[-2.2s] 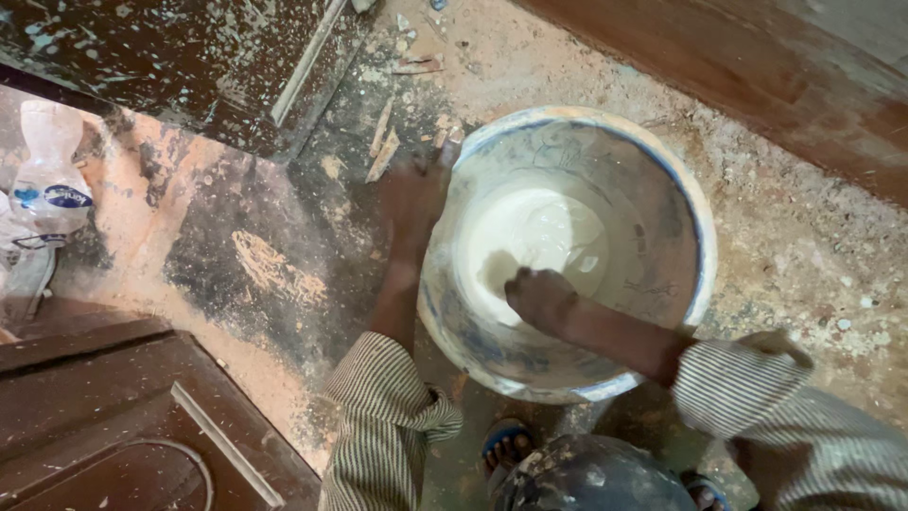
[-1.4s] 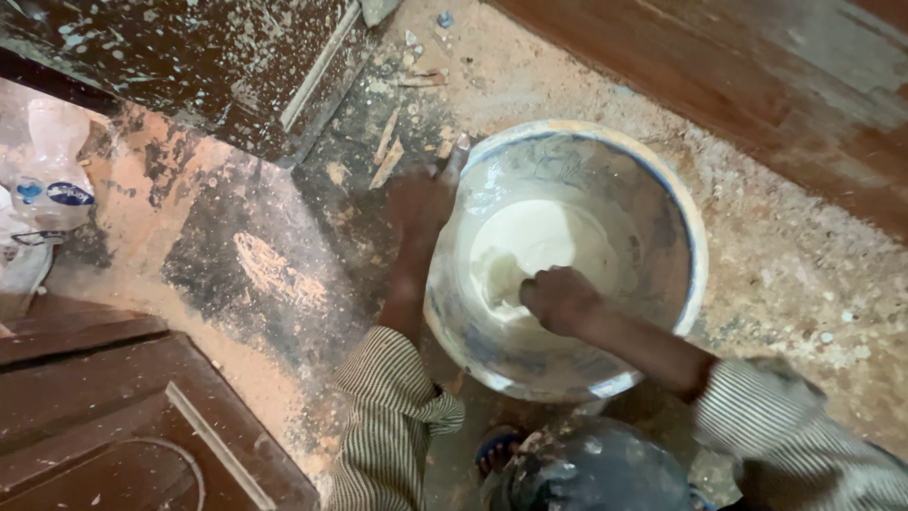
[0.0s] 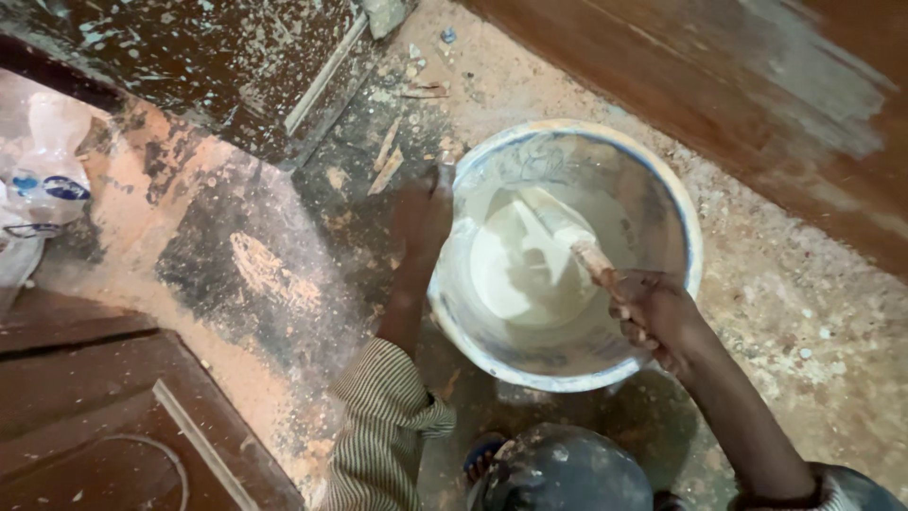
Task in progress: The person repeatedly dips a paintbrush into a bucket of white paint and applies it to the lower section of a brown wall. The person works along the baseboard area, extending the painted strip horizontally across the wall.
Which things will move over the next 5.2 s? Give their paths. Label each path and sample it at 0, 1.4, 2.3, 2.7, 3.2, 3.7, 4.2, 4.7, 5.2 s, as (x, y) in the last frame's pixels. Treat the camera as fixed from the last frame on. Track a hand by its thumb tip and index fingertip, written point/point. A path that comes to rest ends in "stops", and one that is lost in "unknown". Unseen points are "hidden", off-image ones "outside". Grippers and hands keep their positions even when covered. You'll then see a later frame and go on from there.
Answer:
wooden-handled paintbrush: (576, 241) (692, 304) outside outside (822, 302) (897, 338) outside (694, 216) (873, 324)
left hand: (447, 161)/(444, 190) (470, 144)/(422, 124) (802, 334)/(828, 260) (773, 322)/(815, 262) (772, 310)/(806, 249) (771, 306)/(811, 249) (772, 303)/(816, 250) (768, 286)/(787, 228) (749, 289)/(796, 238)
right hand: (613, 277)/(599, 288) (747, 349)/(732, 378) outside outside (771, 323)/(787, 334) (852, 380)/(859, 368) outside/(905, 405) (680, 297)/(697, 283) (839, 355)/(835, 369)

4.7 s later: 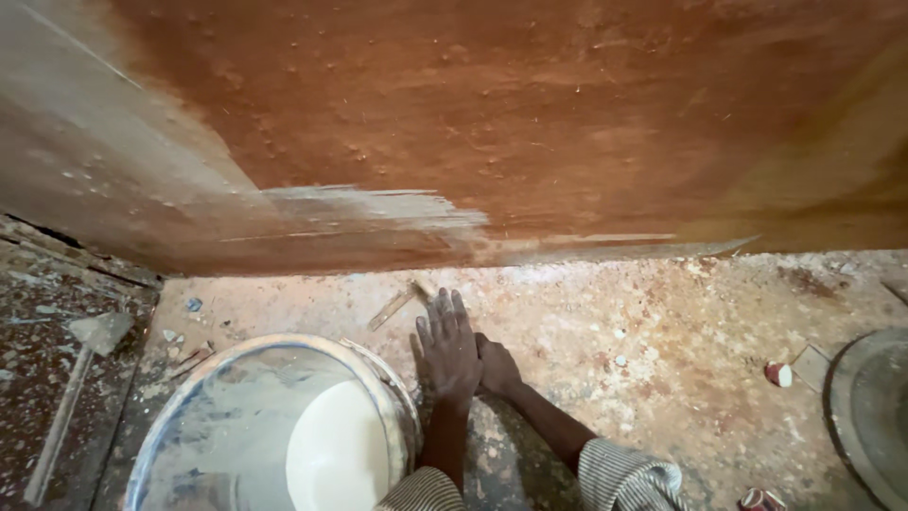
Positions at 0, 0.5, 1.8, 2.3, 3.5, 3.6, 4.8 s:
wooden-handled paintbrush: (430, 302) (604, 290) (803, 287) (722, 287) (647, 285) (537, 295) (485, 295)
left hand: (476, 335)/(449, 289) (470, 344)/(463, 290) (537, 344)/(532, 292) (539, 345)/(540, 293) (504, 348)/(494, 292) (497, 348)/(485, 291) (458, 345)/(436, 304)
right hand: (464, 370)/(473, 347) (603, 328)/(614, 338) (793, 322)/(800, 335) (705, 316)/(713, 327) (619, 317)/(635, 320) (542, 338)/(554, 330) (482, 337)/(496, 335)

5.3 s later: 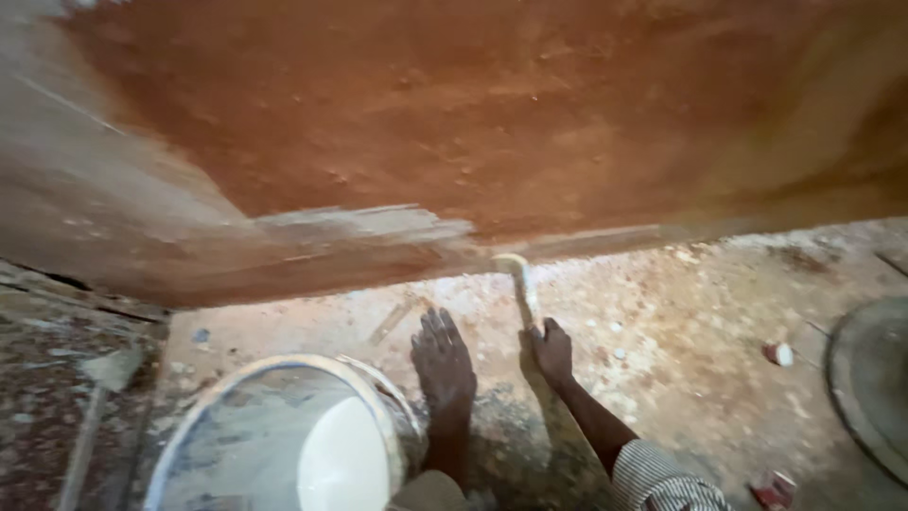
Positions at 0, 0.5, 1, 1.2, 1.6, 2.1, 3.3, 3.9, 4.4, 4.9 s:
wooden-handled paintbrush: (526, 294) (652, 292) (550, 285) (665, 281) (653, 280) (605, 286) (662, 282) (584, 291) (692, 275) (768, 300)
left hand: (450, 346)/(438, 312) (475, 354)/(470, 303) (483, 356)/(479, 304) (490, 352)/(486, 301) (490, 354)/(488, 302) (501, 358)/(499, 302) (500, 366)/(504, 312) (507, 365)/(510, 310) (487, 368)/(487, 311) (341, 288)/(342, 251)
right hand: (529, 325)/(540, 333) (624, 320)/(642, 323) (557, 331)/(571, 323) (651, 315)/(666, 318) (631, 313)/(651, 318) (615, 324)/(627, 322) (662, 320)/(681, 318) (581, 332)/(597, 328) (691, 308)/(708, 314) (790, 344)/(813, 360)

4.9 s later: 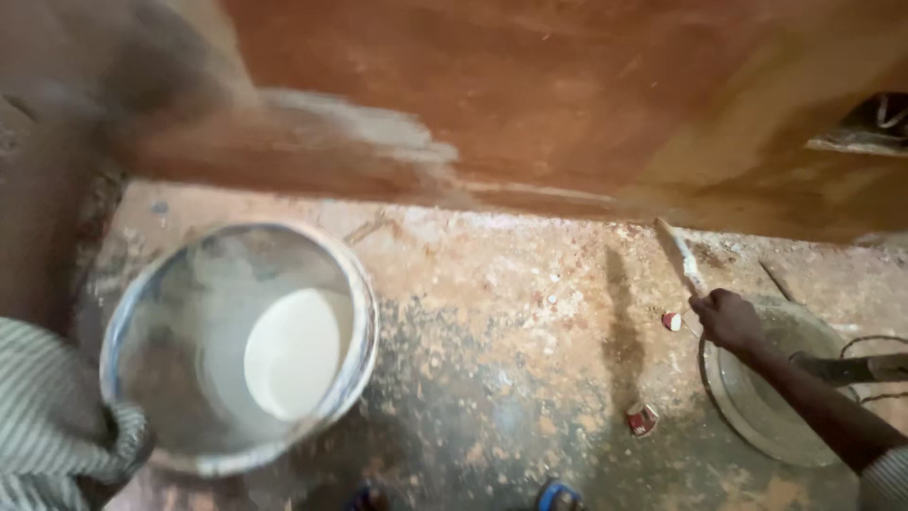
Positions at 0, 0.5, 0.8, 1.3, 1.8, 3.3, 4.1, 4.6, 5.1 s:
wooden-handled paintbrush: (684, 261) (527, 249) (440, 249) (229, 262) (265, 320) (260, 292) (366, 377) (292, 386) (353, 301)
blue-rimmed paint bucket: (238, 346) (238, 346) (238, 346) (238, 346) (286, 327) (295, 333) (298, 331) (307, 323) (290, 322)
left hand: (344, 152)/(354, 117) (51, 264)/(68, 274) (36, 340)/(11, 329) (95, 288)/(82, 286) (173, 270)/(179, 271) (216, 245)/(217, 254) (246, 234)/(242, 251) (251, 233)/(247, 240) (244, 232)/(245, 241)
right hand: (692, 297)/(707, 313) (550, 300)/(555, 296) (481, 296)/(495, 310) (281, 287)/(293, 296) (295, 338)/(289, 340) (324, 304)/(285, 287) (380, 364)/(395, 354) (321, 382)/(317, 370) (393, 332)/(388, 317)

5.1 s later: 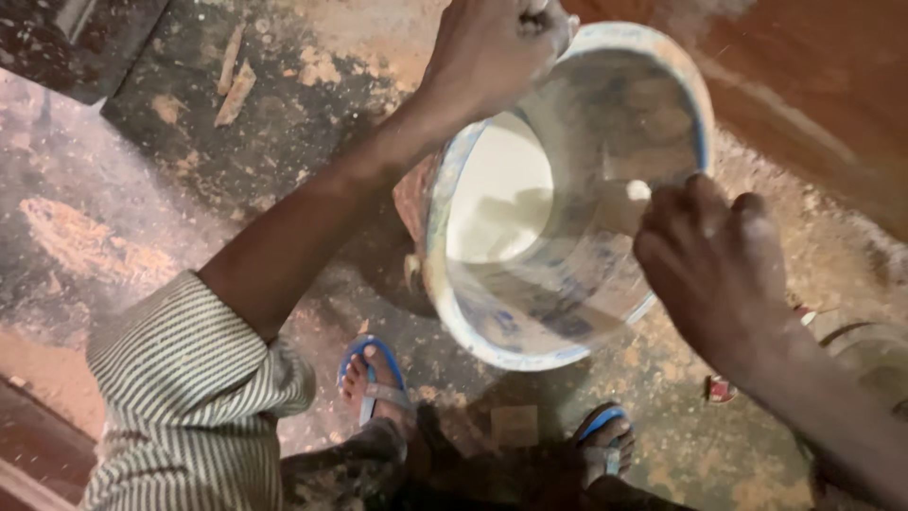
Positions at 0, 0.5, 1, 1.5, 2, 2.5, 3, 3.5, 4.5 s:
wooden-handled paintbrush: (631, 199) (601, 276) (553, 130) (484, 238) (513, 225) (513, 138) (540, 193) (498, 143) (460, 103)
blue-rimmed paint bucket: (567, 196) (582, 216) (600, 211) (614, 215) (629, 226) (635, 214) (624, 209) (530, 161) (496, 157)
left hand: (564, 36)/(544, 49) (577, 43)/(563, 55) (555, 44)/(545, 53) (553, 49)/(543, 60) (566, 55)/(562, 55) (552, 40)/(529, 59) (555, 39)/(541, 41) (376, 2)/(366, 17) (355, 8)/(347, 15)
right hand: (682, 265)/(676, 242) (661, 292)/(647, 289) (594, 172)/(582, 158) (535, 243)/(521, 234) (538, 225)/(527, 211) (548, 166)/(538, 141) (559, 217)/(562, 209) (545, 175)/(544, 141) (508, 146)/(517, 128)

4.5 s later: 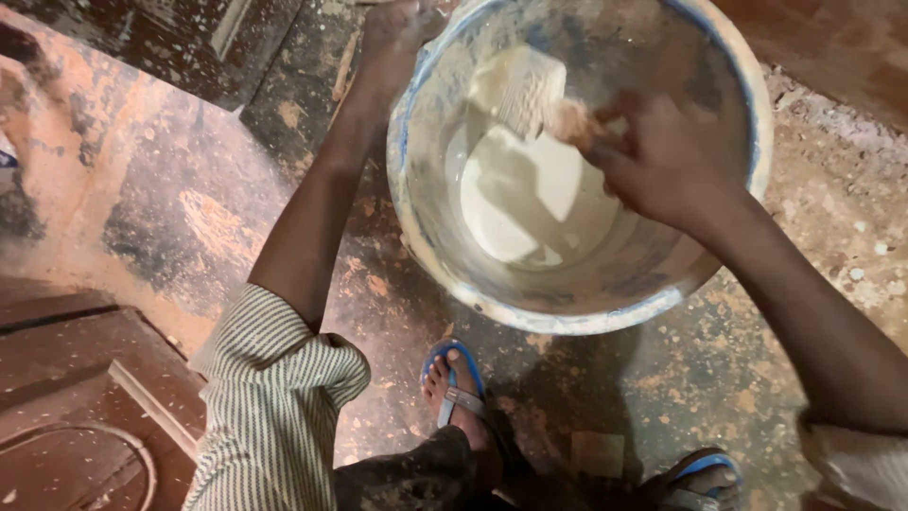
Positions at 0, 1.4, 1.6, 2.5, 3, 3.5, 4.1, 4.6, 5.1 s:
wooden-handled paintbrush: (542, 102) (535, 108) (592, 142) (828, 175) (772, 176) (700, 145) (840, 103) outside outside
blue-rimmed paint bucket: (579, 156) (561, 154) (554, 149) (551, 148) (534, 140) (449, 131) (407, 128) (445, 173) (445, 173)
left hand: (441, 15)/(434, 23) (423, 25)/(421, 45) (416, 15)/(422, 30) (445, 11)/(446, 23) outside/(421, 16) (305, 55)/(300, 69) (293, 16)/(248, 1) (900, 70)/outside (819, 177)/(847, 137)
right hand: (593, 144)/(604, 124) (594, 139)/(556, 163) (677, 187)/(664, 180) outside outside/(838, 195) (896, 177)/(783, 161) (889, 184)/(884, 164) outside outside

